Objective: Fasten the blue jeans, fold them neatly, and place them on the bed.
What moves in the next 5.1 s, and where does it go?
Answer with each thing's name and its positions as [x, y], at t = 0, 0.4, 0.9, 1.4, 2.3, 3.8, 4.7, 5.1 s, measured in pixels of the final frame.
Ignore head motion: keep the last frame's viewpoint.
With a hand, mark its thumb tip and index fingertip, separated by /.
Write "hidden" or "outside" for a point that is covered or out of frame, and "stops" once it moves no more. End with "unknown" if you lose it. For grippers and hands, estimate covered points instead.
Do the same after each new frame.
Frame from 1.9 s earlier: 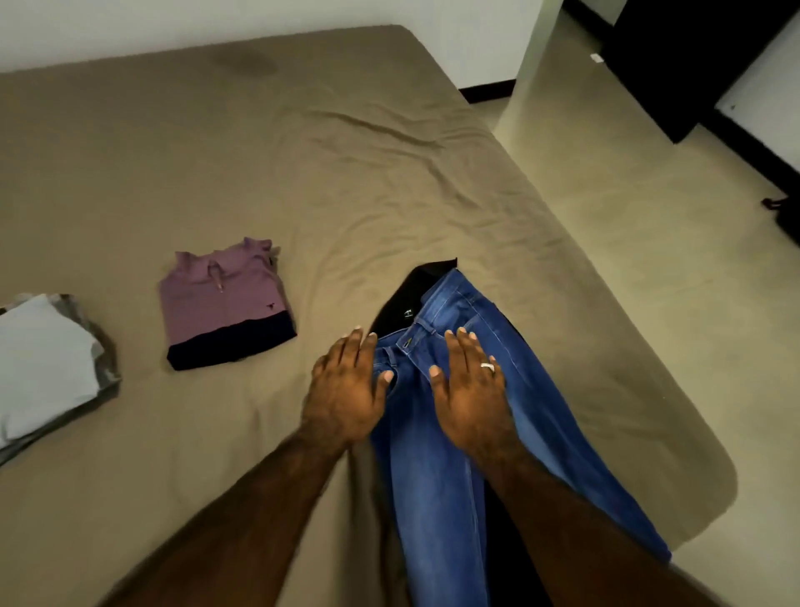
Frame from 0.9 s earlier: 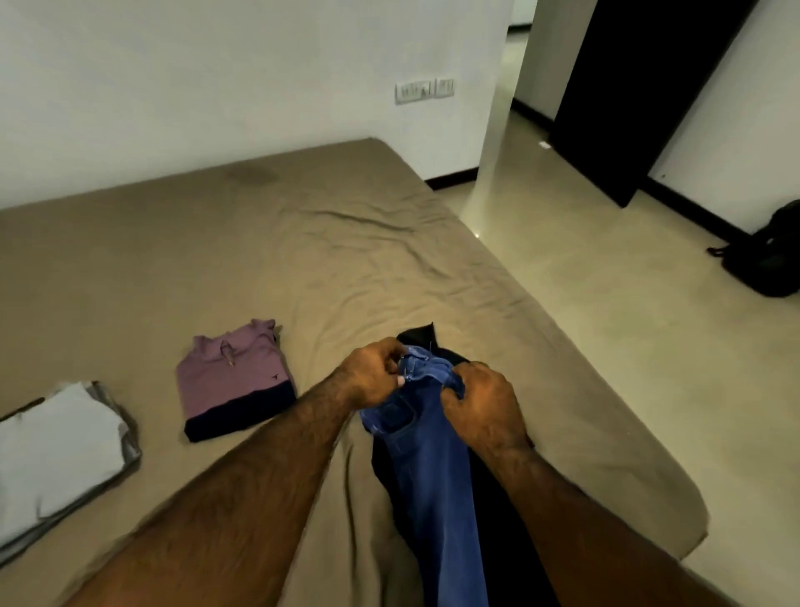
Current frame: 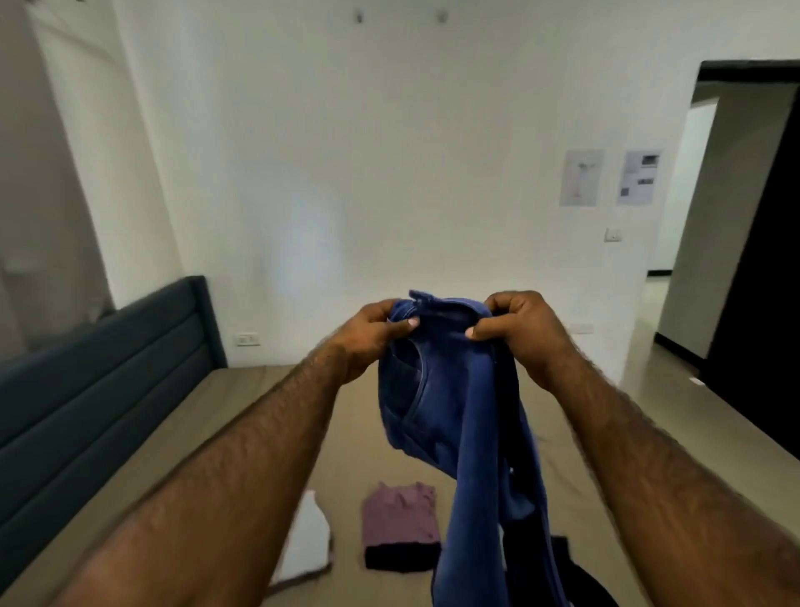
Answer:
blue denim jeans: [469, 438] [54, 470] outside [30, 432] [100, 460] outside outside outside
left hand: [410, 323]/[418, 319] [201, 285]/[234, 290] outside outside [174, 311]/[187, 331] [144, 437]/[159, 423] [155, 489]/[150, 497] [198, 465]/[196, 480]
right hand: [457, 335]/[470, 331] [296, 347]/[278, 302] [122, 435]/[130, 404] [255, 363]/[262, 345] [224, 275]/[228, 235] [155, 442]/[151, 444] [174, 516]/[168, 519] [269, 475]/[271, 494]

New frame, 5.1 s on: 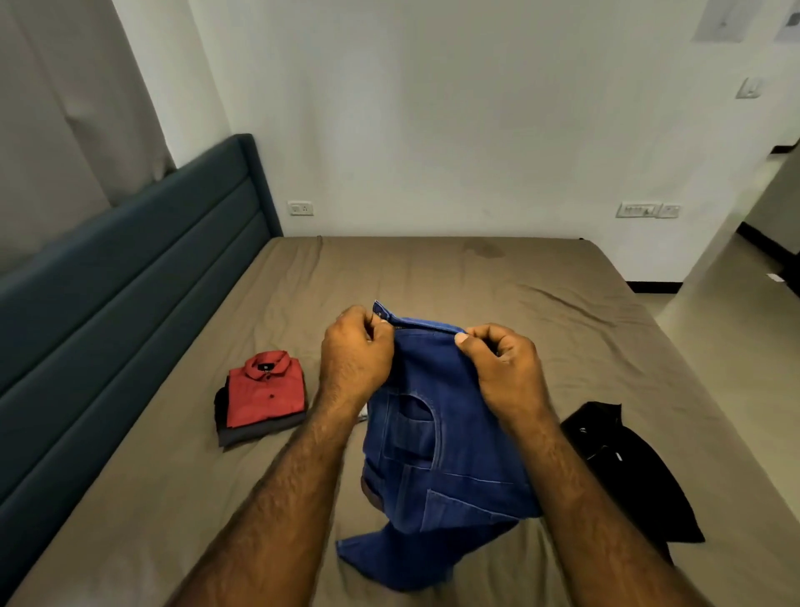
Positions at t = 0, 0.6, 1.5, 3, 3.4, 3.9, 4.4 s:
blue denim jeans: [440, 451] [460, 440] [449, 461] [374, 502] [395, 485] [391, 490] [405, 491]
left hand: [380, 320]/[380, 334] [415, 294]/[415, 305] [443, 375]/[437, 367] [382, 427]/[382, 431] [396, 415]/[400, 420] [382, 425]/[387, 434] [400, 428]/[408, 428]
right hand: [455, 336]/[456, 353] [460, 325]/[475, 353] [463, 358]/[456, 363] [403, 425]/[395, 427] [417, 417]/[413, 411] [400, 424]/[394, 429] [419, 418]/[411, 419]

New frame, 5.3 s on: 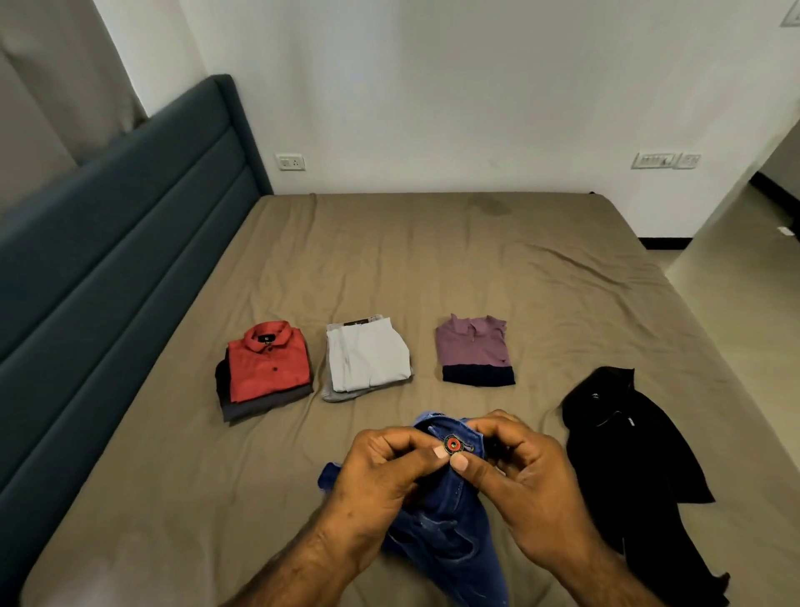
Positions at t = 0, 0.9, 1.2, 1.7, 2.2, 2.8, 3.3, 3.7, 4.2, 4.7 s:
blue denim jeans: [444, 519] [445, 532] [442, 529] [446, 531] [437, 523] [458, 532] [447, 511] [441, 506] [440, 468] [410, 450]
left hand: [444, 451]/[452, 461] [446, 462]/[438, 445] [436, 467]/[431, 455] [440, 450]/[446, 429] [430, 455]/[430, 442] [441, 441]/[454, 429] [435, 416]/[445, 412] [431, 398]/[439, 389] [428, 364]/[434, 345] [407, 315]/[414, 287]
right hand: [457, 458]/[454, 436] [457, 452]/[456, 442] [453, 460]/[444, 446] [457, 445]/[453, 432] [445, 459]/[448, 442] [488, 435]/[473, 434] [457, 410]/[462, 402] [464, 401]/[459, 397] [461, 334]/[462, 329] [427, 363]/[468, 313]

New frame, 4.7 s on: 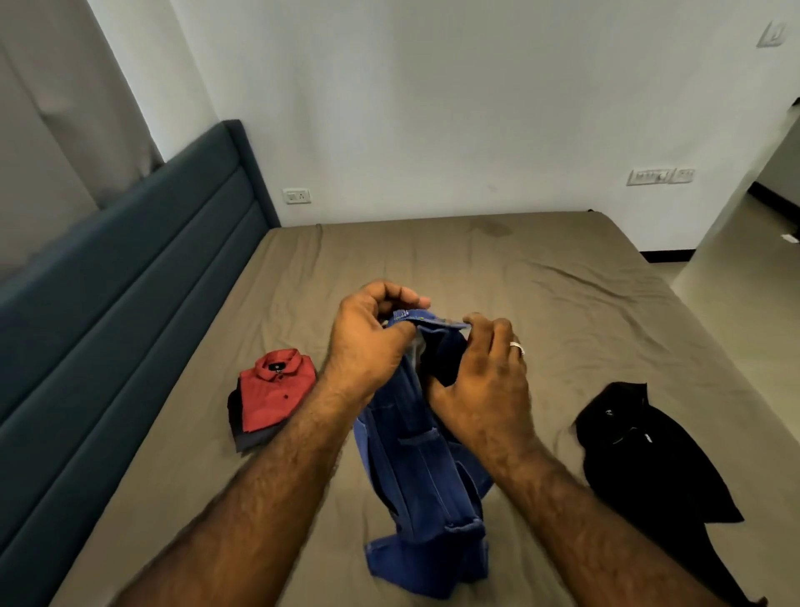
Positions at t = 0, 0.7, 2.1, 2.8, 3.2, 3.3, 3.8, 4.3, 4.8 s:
blue denim jeans: [419, 463] [436, 399] [398, 316] [579, 453] [599, 585] [595, 565] [571, 478] [505, 413] [530, 453]
left hand: [409, 331]/[415, 304] [280, 279]/[309, 285] outside unknown
right hand: [431, 377]/[469, 327] [549, 281]/[539, 274] outside unknown

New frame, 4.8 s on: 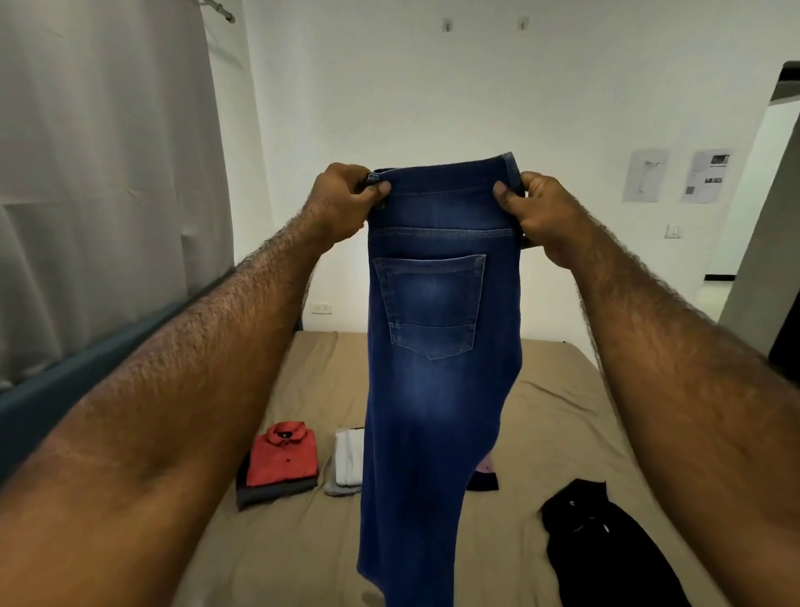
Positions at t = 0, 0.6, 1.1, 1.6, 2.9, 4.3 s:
blue denim jeans: [438, 369] [439, 472] outside [421, 593] [423, 579] outside
left hand: [382, 183]/[374, 200] [362, 259]/[357, 263] [334, 355]/[337, 350] [384, 458]/[382, 455] outside outside
right hand: [492, 187]/[491, 190] [525, 272]/[504, 255] [500, 381]/[488, 362] [475, 468]/[473, 457] outside outside

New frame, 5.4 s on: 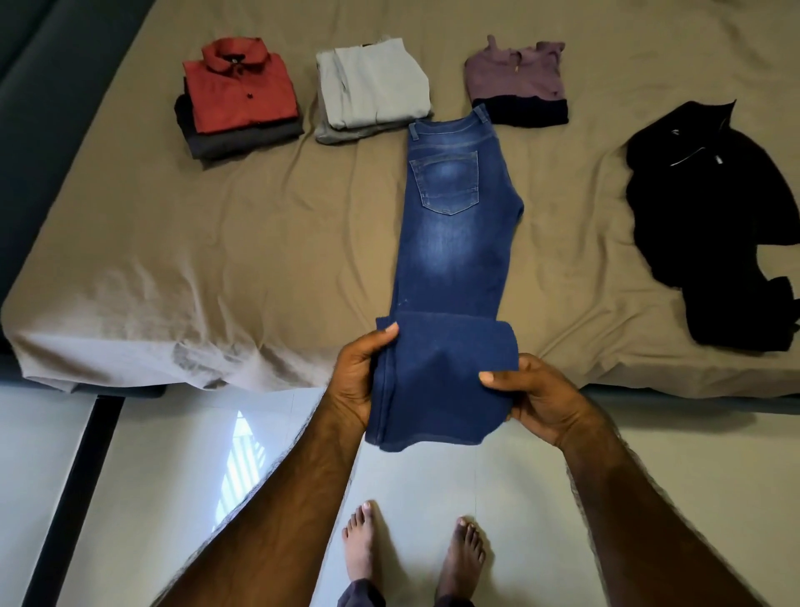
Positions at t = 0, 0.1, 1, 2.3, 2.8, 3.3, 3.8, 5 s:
blue denim jeans: [450, 294] [455, 287] [462, 238] [463, 193] [457, 198] [453, 99] [456, 124] [457, 155]
left hand: [410, 333]/[424, 327] [427, 340]/[431, 327] [397, 233]/[426, 262] [406, 176]/[428, 214] [429, 239]/[418, 251] [419, 83]/[412, 122] [429, 138]/[430, 150] [439, 140]/[426, 164]
right hand: [479, 365]/[466, 354] [487, 338]/[476, 329] [544, 241]/[498, 270] [532, 170]/[507, 208] [480, 231]/[497, 246] [472, 79]/[488, 82] [459, 170]/[462, 137] [475, 136]/[497, 155]

